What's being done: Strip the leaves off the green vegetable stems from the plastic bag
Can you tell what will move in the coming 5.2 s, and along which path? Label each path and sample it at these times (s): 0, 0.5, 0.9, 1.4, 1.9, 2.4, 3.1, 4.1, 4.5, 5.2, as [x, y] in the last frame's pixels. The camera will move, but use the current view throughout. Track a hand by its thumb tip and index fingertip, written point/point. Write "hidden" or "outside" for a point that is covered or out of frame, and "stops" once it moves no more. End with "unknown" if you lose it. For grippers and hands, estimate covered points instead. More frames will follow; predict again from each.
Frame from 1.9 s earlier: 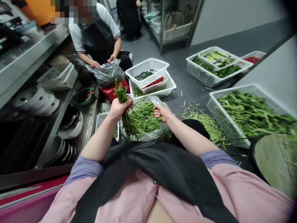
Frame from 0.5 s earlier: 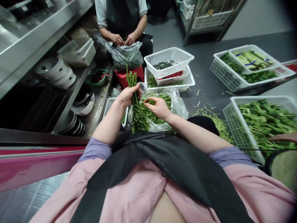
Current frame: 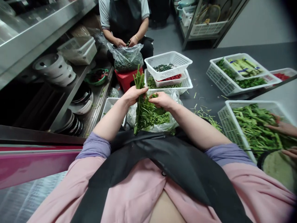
bunch of leafy green stems: [140, 101] [128, 96] [123, 103] [142, 86] [124, 89] [124, 90] [111, 89] [130, 93] [132, 94] [138, 102]
single long leafy stem: hidden [180, 78] [227, 58] [164, 71] [133, 87] [136, 82] [121, 79] [139, 86] [141, 88] hidden
left hand: [151, 87]/[146, 90] [127, 82]/[127, 87] [119, 89]/[120, 92] [149, 72]/[149, 73] [117, 67]/[122, 69] [118, 66]/[122, 67] [110, 67]/[108, 72] [133, 73]/[130, 80] [138, 77]/[133, 81] [149, 86]/[145, 87]
right hand: [148, 101]/[150, 99] [180, 74]/[185, 83] [227, 59]/[231, 65] [166, 76]/[170, 71] [151, 103]/[150, 103] [154, 107]/[150, 106] [158, 109]/[159, 110] [153, 98]/[153, 101] [163, 95]/[164, 96] [151, 98]/[151, 101]

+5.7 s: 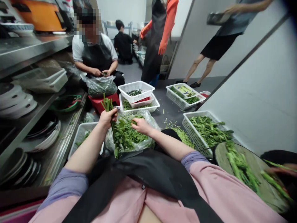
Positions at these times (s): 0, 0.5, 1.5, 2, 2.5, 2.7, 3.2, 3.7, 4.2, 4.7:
bunch of leafy green stems: [114, 125] [118, 125] [125, 125] [128, 129] [130, 129] [127, 131] [112, 129] [124, 125] [121, 127] [111, 122]
left hand: [119, 109]/[116, 111] [125, 110]/[121, 113] [131, 122]/[126, 124] [137, 124]/[132, 126] [135, 133]/[132, 134] [136, 136]/[132, 137] [116, 121]/[118, 123] [120, 110]/[121, 113] [121, 116]/[122, 117] [113, 111]/[114, 112]
right hand: [132, 124]/[133, 125] [132, 117]/[133, 119] unknown

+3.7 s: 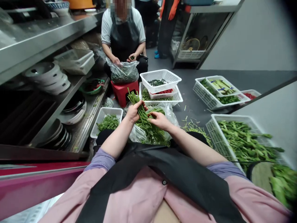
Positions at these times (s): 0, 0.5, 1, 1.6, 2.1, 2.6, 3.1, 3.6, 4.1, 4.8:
bunch of leafy green stems: [144, 116] [141, 117] [132, 111] [131, 110] [127, 109] [114, 106] [113, 106] [117, 108] [119, 108] [121, 111]
left hand: [143, 99]/[142, 103] [143, 106]/[143, 107] [136, 99]/[136, 100] [131, 95]/[130, 96] [128, 96]/[128, 98] [108, 91]/[108, 96] [105, 91]/[106, 96] [113, 91]/[113, 96] [116, 93]/[115, 98] [118, 94]/[117, 99]
right hand: [148, 119]/[146, 116] [147, 116]/[147, 116] [144, 116]/[144, 115] [153, 115]/[151, 113] [156, 115]/[155, 115] [158, 119]/[159, 120] [154, 113]/[150, 113] [137, 109]/[138, 109] [138, 108]/[139, 106] [138, 113]/[139, 114]

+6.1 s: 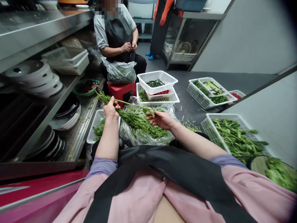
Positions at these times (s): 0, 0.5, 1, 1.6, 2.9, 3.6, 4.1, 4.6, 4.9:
bunch of leafy green stems: [121, 111] [120, 111] [120, 111] [123, 112] [134, 116] [136, 116] [135, 115] [136, 116] [140, 120]
left hand: [115, 94]/[113, 101] [115, 95]/[113, 101] [114, 95]/[112, 100] [120, 95]/[117, 101] [136, 101]/[131, 106] [139, 101]/[136, 103] [139, 101]/[136, 104] [141, 102]/[138, 106] [145, 106]/[143, 109]
right hand: [152, 112]/[147, 115] [151, 117]/[153, 120] [158, 128]/[155, 126] [158, 112]/[155, 111] unknown

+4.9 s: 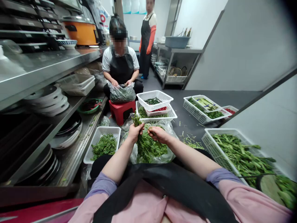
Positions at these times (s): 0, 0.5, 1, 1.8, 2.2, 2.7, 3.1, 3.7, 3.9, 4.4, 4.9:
bunch of leafy green stems: [140, 136] [139, 135] [139, 135] [130, 127] [136, 131] [134, 131] [135, 130] [134, 128] [134, 129] [124, 127] [122, 127]
left hand: [145, 123]/[142, 125] [144, 121]/[142, 124] [143, 121]/[139, 124] [127, 113]/[131, 117] [141, 121]/[142, 122] [135, 117]/[136, 119] [137, 120]/[137, 120] [134, 123]/[134, 123] [134, 124]/[135, 123] [119, 112]/[120, 115] [117, 111]/[119, 115]
right hand: [147, 130]/[148, 133] [160, 126]/[163, 129] [150, 133]/[153, 137] [156, 125]/[155, 126] [147, 129]/[147, 129] [155, 132]/[154, 134] [156, 136]/[156, 137] [154, 141]/[154, 141] [154, 142]/[154, 141] [159, 147]/[159, 148] [159, 137]/[158, 135]

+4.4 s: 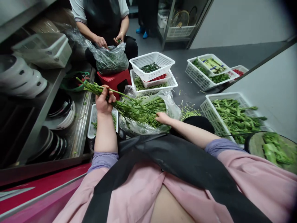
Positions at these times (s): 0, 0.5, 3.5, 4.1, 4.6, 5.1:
bunch of leafy green stems: [115, 102] [113, 103] [165, 102] [164, 104] [158, 104] [145, 108]
left hand: [105, 84]/[107, 88] [102, 84]/[106, 89] [179, 88]/[167, 90] [172, 94]/[173, 92] [167, 93]/[163, 92] [156, 94]/[150, 98]
right hand: [156, 118]/[157, 119] [156, 109]/[155, 108] [173, 101]/[170, 105] [171, 109]/[172, 112] unknown

